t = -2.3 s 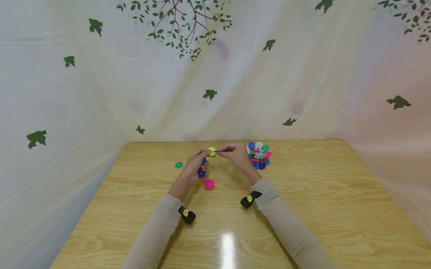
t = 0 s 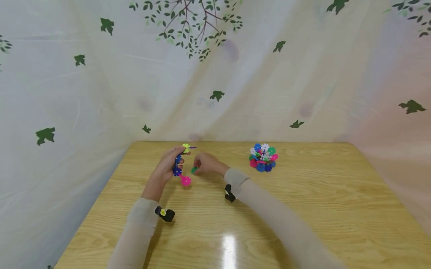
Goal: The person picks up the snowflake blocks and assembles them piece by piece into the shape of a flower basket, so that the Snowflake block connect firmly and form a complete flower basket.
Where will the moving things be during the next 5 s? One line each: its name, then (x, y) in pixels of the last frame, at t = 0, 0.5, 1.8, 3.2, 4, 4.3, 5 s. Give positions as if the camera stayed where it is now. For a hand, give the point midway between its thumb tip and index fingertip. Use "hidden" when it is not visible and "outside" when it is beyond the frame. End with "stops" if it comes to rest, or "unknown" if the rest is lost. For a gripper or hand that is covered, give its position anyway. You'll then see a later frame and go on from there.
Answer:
arched chain of snowflake blocks: (178, 160) (192, 159) (206, 159) (207, 162) (209, 162) (213, 146) (248, 124)
green snowflake block: (195, 170) (216, 162) (226, 150) (228, 158) (230, 155) (237, 145) (273, 132)
left hand: (186, 149) (198, 149) (219, 150) (220, 157) (216, 176) (215, 161) (244, 144)
right hand: (195, 171) (216, 161) (228, 147) (229, 154) (231, 151) (237, 141) (274, 129)

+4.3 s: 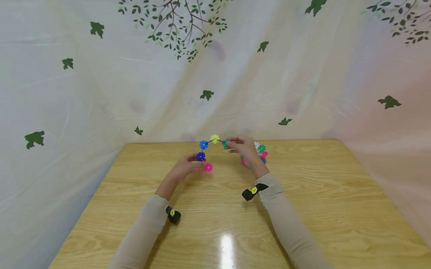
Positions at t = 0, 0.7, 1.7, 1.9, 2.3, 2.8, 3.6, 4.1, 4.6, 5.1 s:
arched chain of snowflake blocks: (204, 145) (238, 124) (246, 132) (248, 133) (250, 132) (253, 133) (254, 133) (251, 133) stops
green snowflake block: (226, 144) (260, 131) (264, 139) (265, 139) (265, 138) (266, 141) (266, 144) (265, 145) stops
left hand: (205, 160) (234, 144) (240, 153) (242, 154) (243, 153) (244, 153) (243, 152) (238, 149) stops
right hand: (228, 141) (263, 129) (267, 137) (267, 137) (268, 136) (269, 139) (269, 141) (268, 145) stops

